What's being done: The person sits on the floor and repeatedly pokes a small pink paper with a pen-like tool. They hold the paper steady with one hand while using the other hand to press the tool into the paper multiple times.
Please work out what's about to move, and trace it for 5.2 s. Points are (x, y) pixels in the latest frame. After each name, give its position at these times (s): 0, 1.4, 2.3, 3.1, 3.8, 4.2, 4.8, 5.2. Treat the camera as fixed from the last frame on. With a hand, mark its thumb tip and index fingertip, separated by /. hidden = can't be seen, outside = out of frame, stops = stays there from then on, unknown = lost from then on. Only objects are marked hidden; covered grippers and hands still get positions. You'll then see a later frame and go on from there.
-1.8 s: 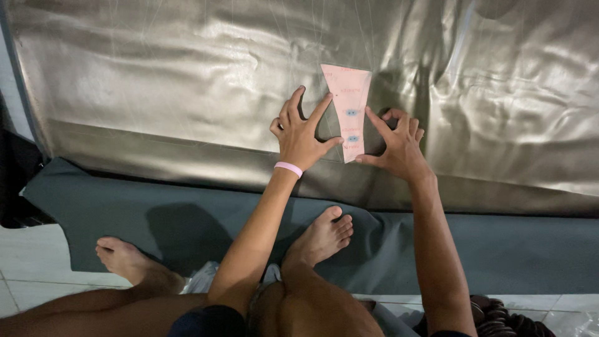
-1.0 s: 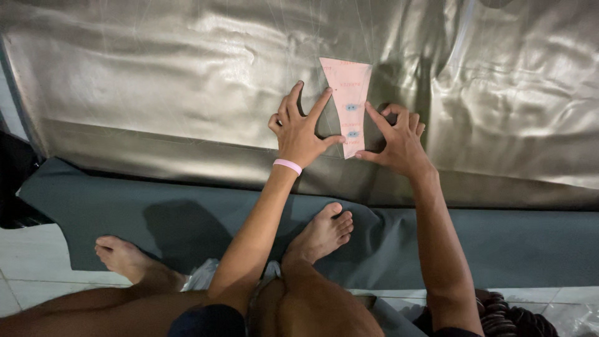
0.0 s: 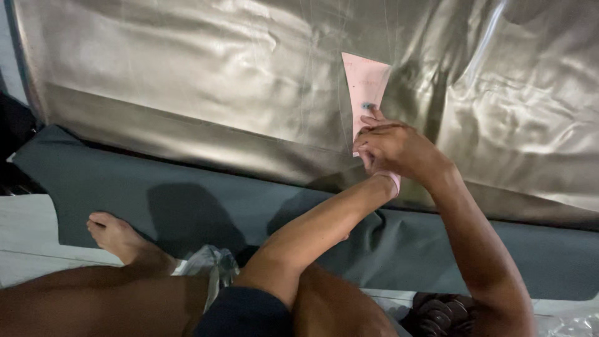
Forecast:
long flared pink paper template: (366, 96) (366, 90) (374, 100) (375, 98) (376, 100) (359, 101) (357, 109) (236, 99)
thin pen-like marking tool: hidden (406, 68) (385, 136) (382, 107) (382, 122) (363, 111) (381, 118) hidden
left hand: (360, 146)/(376, 123) (370, 125)/(378, 103) (360, 144)/(374, 90) (360, 147)/(368, 87) (370, 142)/(374, 99) (350, 145)/(358, 89) (347, 142)/(363, 114) (249, 98)/(232, 89)
right hand: (371, 156)/(363, 150) (425, 81)/(412, 70) (406, 156)/(394, 144) (400, 126)/(389, 110) (401, 130)/(388, 124) (384, 119)/(375, 114) (402, 137)/(390, 124) (351, 191)/(354, 186)

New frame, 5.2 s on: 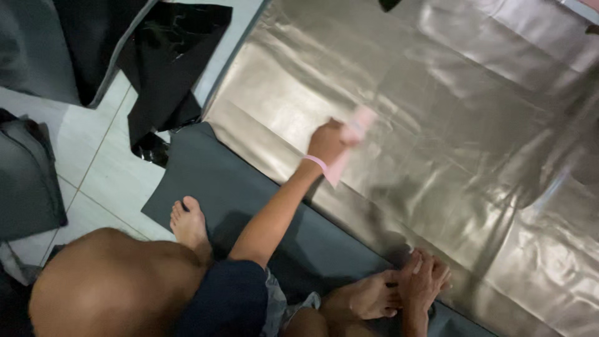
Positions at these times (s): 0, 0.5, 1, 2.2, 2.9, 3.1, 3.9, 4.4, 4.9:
long flared pink paper template: (348, 142) (310, 140) (326, 50) hidden hidden hidden hidden hidden hidden
small rounded pink paper template: hidden outside outside (270, 4) (409, 174) stops
left hand: (360, 145)/(347, 134) (298, 126)/(295, 127) (315, 40)/(314, 34) (309, 24)/(305, 23) (372, 186)/(377, 179) (356, 184)/(360, 178) (314, 235)/(305, 218) (345, 214)/(337, 193) (380, 201)/(372, 174)
right hand: (415, 258)/(420, 255) (427, 218)/(432, 225) (416, 233)/(422, 238) (407, 209)/(415, 212) outside outside outside outside (432, 221)/(459, 201)

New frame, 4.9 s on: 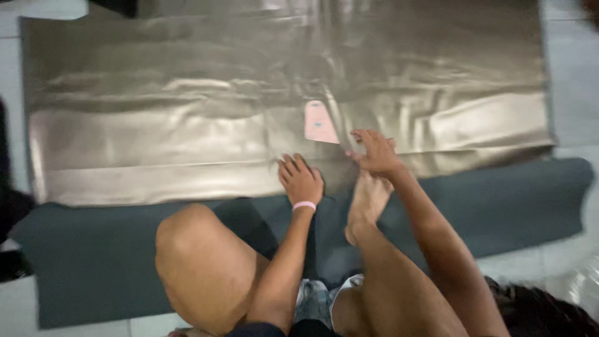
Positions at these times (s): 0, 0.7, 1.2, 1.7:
small rounded pink paper template: (319, 123) (323, 128) (320, 126) (333, 129)
right hand: (351, 155)/(357, 132) (333, 141)/(339, 113) (336, 139)/(340, 114) (343, 144)/(348, 120)

